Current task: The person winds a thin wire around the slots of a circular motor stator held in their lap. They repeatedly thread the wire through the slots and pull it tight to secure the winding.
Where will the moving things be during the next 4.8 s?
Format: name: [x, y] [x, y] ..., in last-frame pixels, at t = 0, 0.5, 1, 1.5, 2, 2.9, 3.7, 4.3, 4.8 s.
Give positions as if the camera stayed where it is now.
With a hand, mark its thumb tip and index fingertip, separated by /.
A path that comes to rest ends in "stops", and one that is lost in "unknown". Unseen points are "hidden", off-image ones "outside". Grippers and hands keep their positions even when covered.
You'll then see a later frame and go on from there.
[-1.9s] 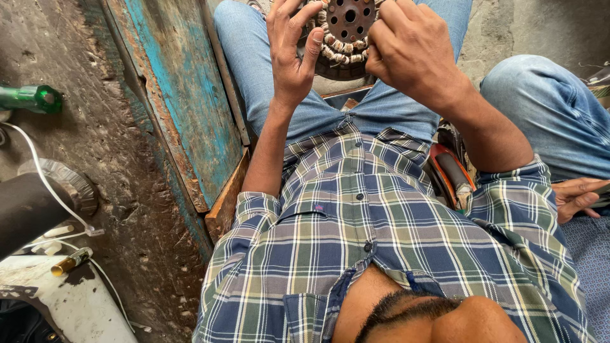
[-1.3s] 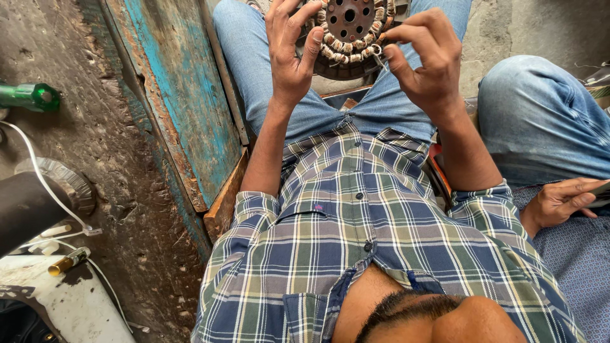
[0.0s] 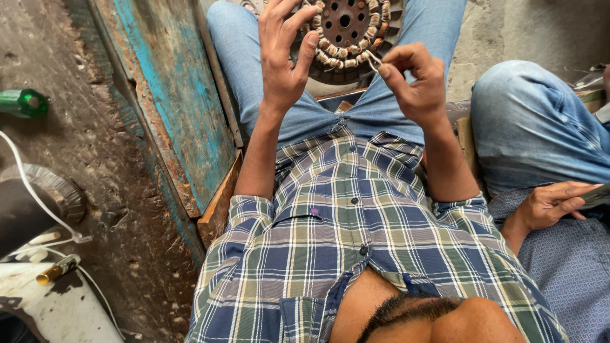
thin white binding wire: [374, 61] [394, 51] [385, 51] [380, 57] [365, 55] [377, 53] [379, 51] [383, 69] [369, 57]
left hand: [317, 37]/[314, 13] [355, 51]/[359, 39] [360, 49]/[361, 48] [355, 55]/[365, 49] [335, 79]/[332, 16] [356, 71]/[324, 33] stops
right hand: [378, 63]/[387, 58] [414, 44]/[421, 40] [408, 45]/[413, 45] [378, 54]/[387, 48] [372, 57]/[375, 52] [390, 51]/[395, 50] [385, 44]/[395, 36] [413, 85]/[403, 63] [377, 55]/[377, 51]

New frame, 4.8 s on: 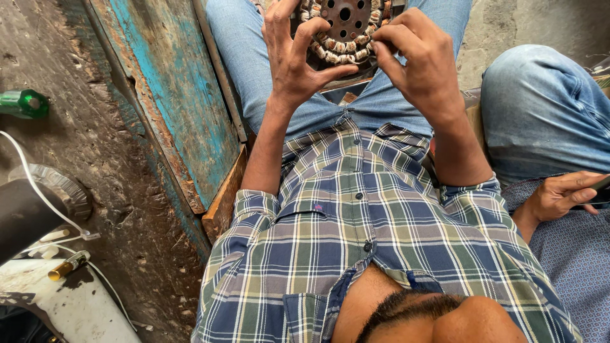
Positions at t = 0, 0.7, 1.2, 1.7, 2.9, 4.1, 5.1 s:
thin white binding wire: [373, 47] [380, 44] [380, 42] [374, 45] [386, 46] hidden hidden
right hand: [381, 44]/[381, 40] [392, 54]/[394, 52] [385, 45]/[390, 41] [381, 50]/[392, 28] [421, 63]/[424, 42] outside [395, 41]/[394, 2]

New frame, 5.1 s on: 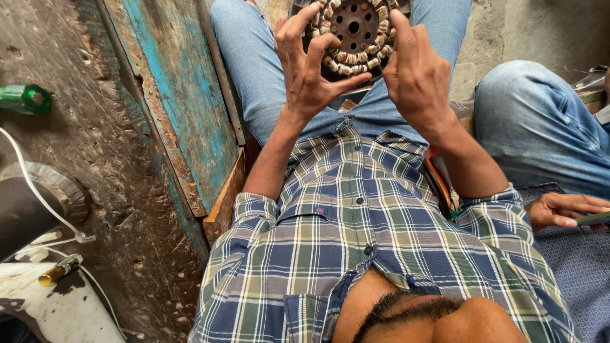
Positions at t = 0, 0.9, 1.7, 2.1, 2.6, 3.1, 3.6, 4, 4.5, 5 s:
thin white binding wire: hidden [390, 49] [385, 51] [444, 42] [379, 43] [387, 52] [391, 50] [382, 49] [443, 40] [426, 41]
right hand: [395, 51]/[396, 13] [392, 49]/[402, 42] [385, 59]/[394, 59] [514, 17]/outside [388, 49]/[386, 42] [397, 58]/[395, 44] [401, 53]/[403, 51] [380, 50]/[398, 45] [513, 9]/[517, 10] [387, 52]/[386, 44]

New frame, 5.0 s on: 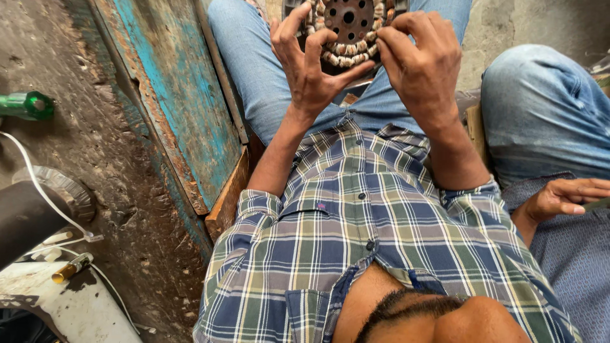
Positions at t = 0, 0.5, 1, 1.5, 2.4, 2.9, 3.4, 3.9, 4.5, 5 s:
thin white binding wire: [427, 29] [407, 31] [386, 33] [384, 37] [381, 54] [400, 36] [392, 36] [383, 36] stops
right hand: [386, 43]/[385, 35] [387, 33]/[394, 33] [389, 33]/[396, 25] [388, 40]/[397, 31] [391, 57]/[393, 58] [472, 15]/[486, 5] [391, 39]/[393, 36] [384, 47]/[396, 24] [412, 40]/[412, 33] [400, 49]/[405, 43]

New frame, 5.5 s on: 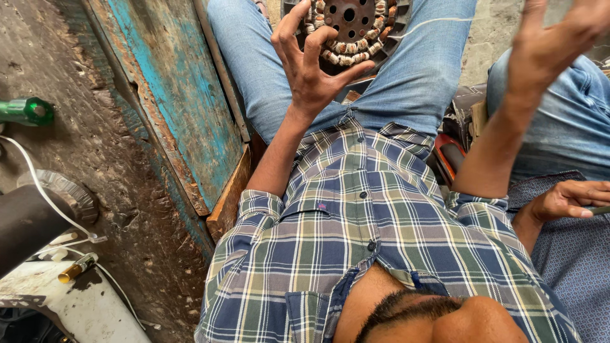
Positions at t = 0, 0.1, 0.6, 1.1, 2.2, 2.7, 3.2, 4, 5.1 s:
thin white binding wire: [423, 21] [429, 19] [377, 45] [396, 35] [380, 44] [377, 57] [400, 55] [434, 6] [381, 38]
left hand: [375, 64]/[336, 31] [374, 64]/[336, 31] [375, 62]/[337, 30] [374, 64]/[335, 30] [371, 65]/[334, 31] [372, 65]/[334, 33] [370, 68]/[337, 32] [372, 63]/[351, 40] [360, 34]/[357, 20]

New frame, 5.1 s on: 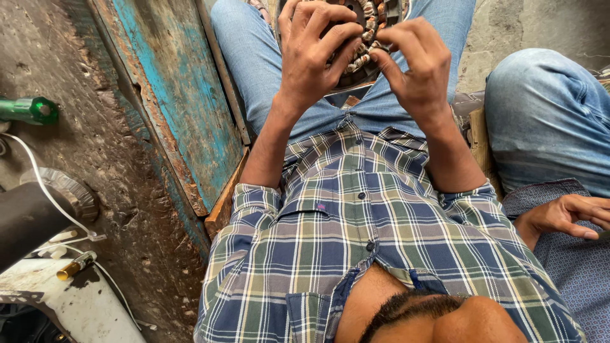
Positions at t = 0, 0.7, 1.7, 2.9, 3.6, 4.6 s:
thin white binding wire: [380, 45] [381, 50] [468, 31] outside outside [430, 2]
left hand: [360, 40]/[357, 27] [363, 43]/[357, 34] [364, 41]/[357, 35] [364, 30]/[359, 26] [376, 30]/[369, 18] [361, 40]/[361, 26]
right hand: [375, 48]/[385, 38] [381, 49]/[387, 50] outside/[564, 2] [382, 45]/[376, 22] [378, 42]/[377, 32] [380, 52]/[374, 23]

